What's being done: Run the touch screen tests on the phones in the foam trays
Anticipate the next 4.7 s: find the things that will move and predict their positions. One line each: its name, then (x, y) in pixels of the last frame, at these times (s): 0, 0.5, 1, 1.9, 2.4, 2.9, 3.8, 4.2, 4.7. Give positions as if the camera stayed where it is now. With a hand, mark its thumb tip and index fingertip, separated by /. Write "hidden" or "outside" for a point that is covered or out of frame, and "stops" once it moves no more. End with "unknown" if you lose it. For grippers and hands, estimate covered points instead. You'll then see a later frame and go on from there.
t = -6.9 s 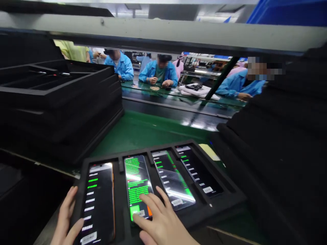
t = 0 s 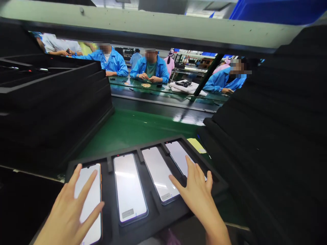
left hand: (95, 197)/(100, 171) (69, 210)/(115, 177) (89, 210)/(123, 178) (82, 202)/(122, 179) unknown
right hand: (173, 175)/(187, 157) (165, 174)/(176, 155) (165, 174)/(174, 156) (171, 175)/(176, 158) (206, 191)/(194, 182) (151, 217)/(147, 200) (136, 208)/(131, 199) (139, 205)/(131, 194) (142, 207)/(132, 198)

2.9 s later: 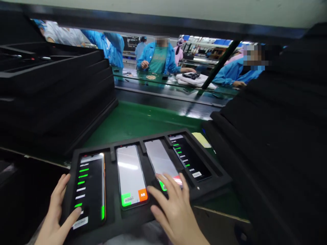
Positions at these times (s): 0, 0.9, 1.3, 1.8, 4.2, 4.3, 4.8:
right hand: (151, 204)/(148, 188) (138, 195)/(132, 187) (140, 193)/(133, 183) (143, 194)/(134, 186) (139, 212)/(132, 201) (129, 212)/(125, 203) (138, 182)/(136, 174)

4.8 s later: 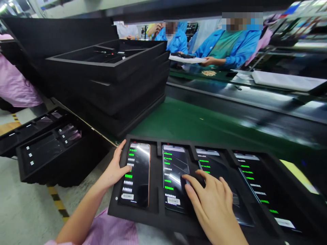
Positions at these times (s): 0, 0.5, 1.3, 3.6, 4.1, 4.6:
right hand: (188, 189)/(183, 178) (199, 206)/(184, 193) (191, 198)/(181, 186) (319, 214)/(279, 207) (319, 210)/(277, 193) (271, 201)/(243, 189)

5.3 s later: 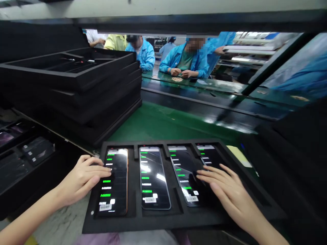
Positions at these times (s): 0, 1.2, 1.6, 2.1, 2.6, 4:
left hand: (101, 176)/(113, 175) (96, 181)/(107, 185) (96, 174)/(108, 176) (91, 183)/(106, 185) (106, 174)/(111, 163) (95, 185)/(90, 165)
right hand: (205, 184)/(191, 178) (194, 181)/(187, 181) (195, 177)/(185, 174) (194, 181)/(186, 179) (196, 169)/(195, 159) (167, 196)/(156, 186)

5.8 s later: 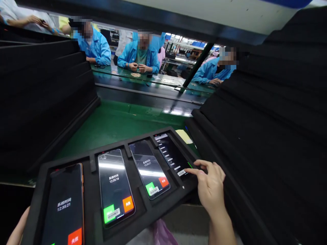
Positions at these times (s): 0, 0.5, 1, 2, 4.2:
right hand: (200, 172)/(184, 170) (188, 179)/(174, 174) (122, 224)/(113, 213) (156, 196)/(144, 188) (151, 203)/(139, 195)

